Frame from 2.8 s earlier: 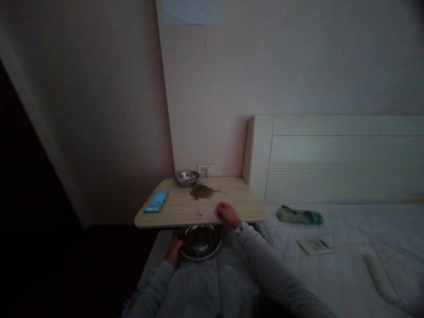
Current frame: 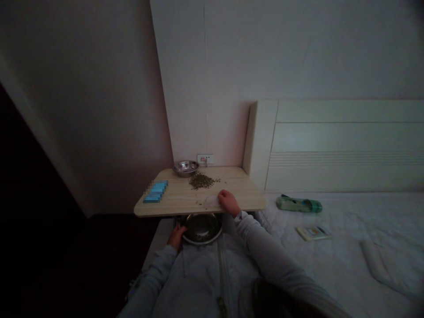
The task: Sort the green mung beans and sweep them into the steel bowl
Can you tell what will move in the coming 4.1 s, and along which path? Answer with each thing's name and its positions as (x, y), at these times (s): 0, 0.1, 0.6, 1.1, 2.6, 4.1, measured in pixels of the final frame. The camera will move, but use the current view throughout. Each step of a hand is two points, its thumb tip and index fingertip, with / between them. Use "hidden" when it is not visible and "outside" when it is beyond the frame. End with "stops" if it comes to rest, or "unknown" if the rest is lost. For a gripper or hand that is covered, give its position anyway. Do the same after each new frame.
clear plastic protractor: (212, 201) (211, 202) (213, 197) (213, 196) (232, 192) (241, 190)
right hand: (220, 196)/(219, 199) (219, 197)/(218, 199) (223, 194)/(221, 196) (223, 193)/(221, 195) (233, 192)/(231, 191) (223, 213)/(215, 205)

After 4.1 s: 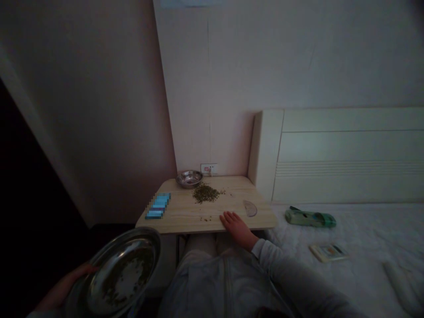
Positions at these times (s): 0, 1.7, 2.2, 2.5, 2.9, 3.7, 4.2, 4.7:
large steel bowl: hidden (156, 241) (159, 239) (163, 238) (170, 256) (145, 295) (140, 295) (142, 302)
right hand: (228, 227)/(220, 218) (228, 241)/(220, 230) (229, 245)/(220, 232) (230, 250)/(221, 235) (232, 253)/(220, 236) (230, 251)/(220, 237) (232, 245)/(222, 230) (208, 270)/(207, 269)

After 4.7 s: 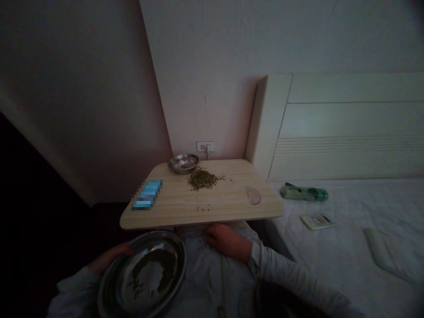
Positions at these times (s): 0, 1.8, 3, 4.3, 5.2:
large steel bowl: (145, 274) (194, 241) (209, 239) (208, 236) (207, 236)
clear plastic protractor: (253, 195) (243, 198) (269, 200) (216, 205) (209, 208)
left hand: (138, 249)/(145, 244) (175, 243)/(181, 230) (191, 239)/(191, 239) (190, 238)/(191, 228) (189, 238)/(188, 230)
right hand: (207, 242)/(205, 241) (238, 198)/(236, 196) (273, 202)/(277, 199) (224, 196)/(222, 196) (219, 203)/(216, 201)

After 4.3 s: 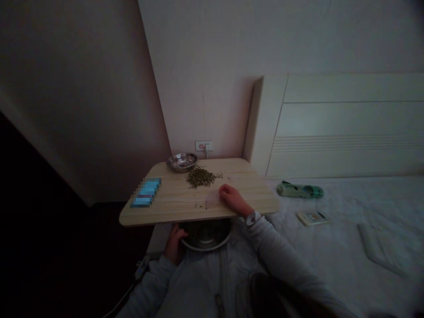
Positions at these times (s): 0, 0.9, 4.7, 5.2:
clear plastic protractor: (213, 201) (206, 203) (199, 201) (216, 193)
right hand: (222, 194)/(219, 194) (216, 200)/(214, 199) (207, 205)/(209, 202) (223, 197)/(225, 197)

